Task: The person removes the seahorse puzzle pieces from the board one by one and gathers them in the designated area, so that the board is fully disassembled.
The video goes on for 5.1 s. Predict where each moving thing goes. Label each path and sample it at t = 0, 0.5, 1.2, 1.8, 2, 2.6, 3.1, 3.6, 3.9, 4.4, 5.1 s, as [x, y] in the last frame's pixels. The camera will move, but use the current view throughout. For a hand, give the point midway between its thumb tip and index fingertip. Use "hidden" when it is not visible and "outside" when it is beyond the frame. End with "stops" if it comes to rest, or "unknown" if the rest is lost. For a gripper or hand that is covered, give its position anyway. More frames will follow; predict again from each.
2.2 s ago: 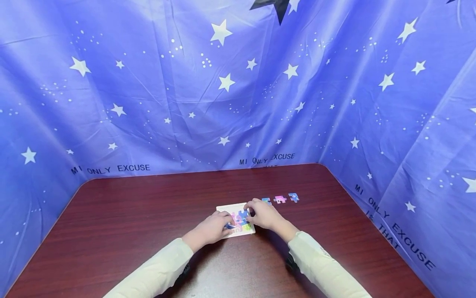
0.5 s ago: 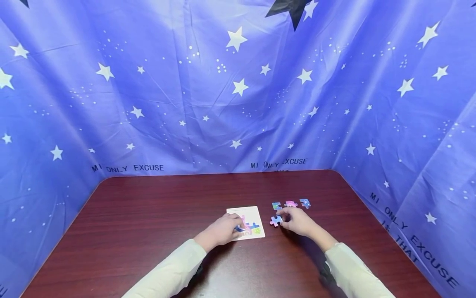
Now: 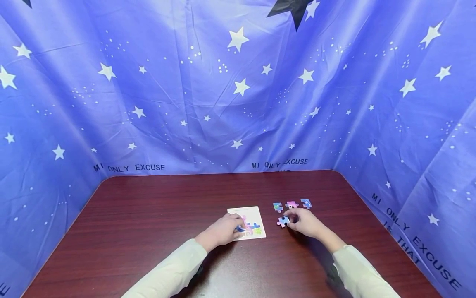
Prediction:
blue puzzle piece with a pink tab: [283, 221] [290, 222] [301, 221] [308, 221] [310, 221] [313, 219] [312, 218] [312, 215] stops
right hand: [291, 222] [297, 222] [308, 222] [315, 223] [317, 222] [319, 220] [319, 219] [319, 217] stops

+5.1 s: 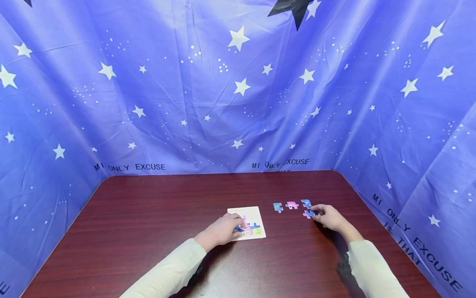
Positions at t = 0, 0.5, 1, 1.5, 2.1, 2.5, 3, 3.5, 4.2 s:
left hand: [246, 233] [246, 233] [247, 233] [247, 233] [239, 229] stops
right hand: [317, 216] [318, 215] [313, 215] [300, 214] [284, 216] [274, 218] [261, 221] [253, 222] [250, 223]

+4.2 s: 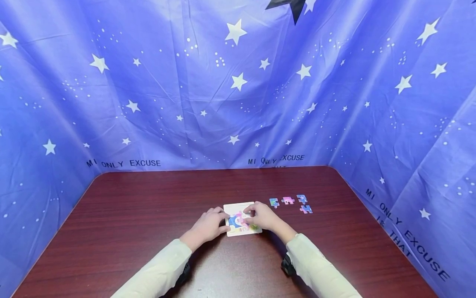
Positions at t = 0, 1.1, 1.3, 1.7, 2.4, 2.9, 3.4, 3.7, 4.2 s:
pink puzzle piece: [239, 219] [241, 217] [241, 216] [242, 216] [242, 216] [243, 215] [248, 215] [253, 214] [261, 213]
right hand: [247, 219] [247, 219] [247, 219] [248, 219] [248, 218] [249, 217] [254, 216] [259, 215] [268, 214]

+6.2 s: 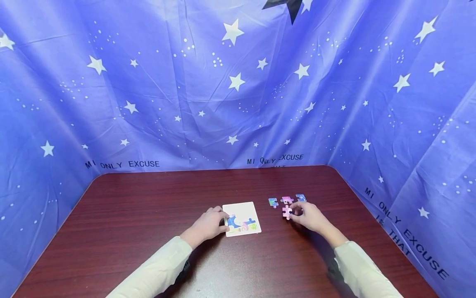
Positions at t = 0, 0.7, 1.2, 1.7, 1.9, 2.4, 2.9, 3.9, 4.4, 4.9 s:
right hand: [294, 214] [297, 213] [298, 212] [298, 212] [298, 212] [296, 212] [296, 211] [292, 209] [282, 209] [271, 209]

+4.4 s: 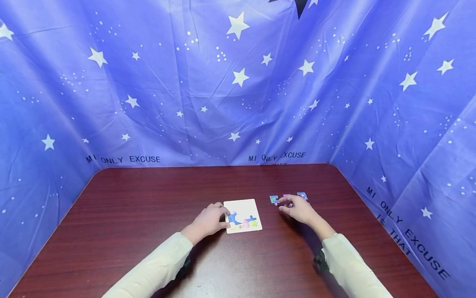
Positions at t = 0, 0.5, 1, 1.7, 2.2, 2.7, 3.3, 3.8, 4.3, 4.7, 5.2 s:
left hand: [232, 221] [233, 221] [233, 222] [233, 222] [232, 222] [233, 222] [232, 231] stops
right hand: [283, 207] [273, 207] [261, 208] [245, 214] [239, 217] [238, 218] [238, 218] [239, 218] stops

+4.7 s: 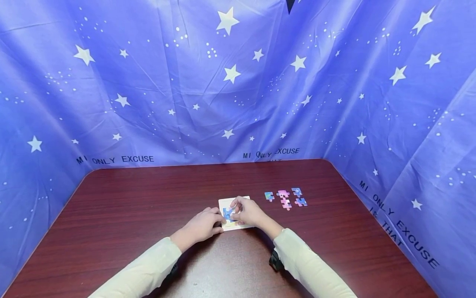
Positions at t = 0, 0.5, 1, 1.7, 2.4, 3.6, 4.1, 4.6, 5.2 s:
blue puzzle piece with a white patch: [229, 213] [228, 213] [229, 211] [235, 209] [244, 208] [256, 207] [262, 208] [268, 208] [272, 208]
right hand: [234, 214] [236, 212] [236, 209] [243, 207] [251, 207] [264, 207] [270, 207] [275, 207] [279, 206]

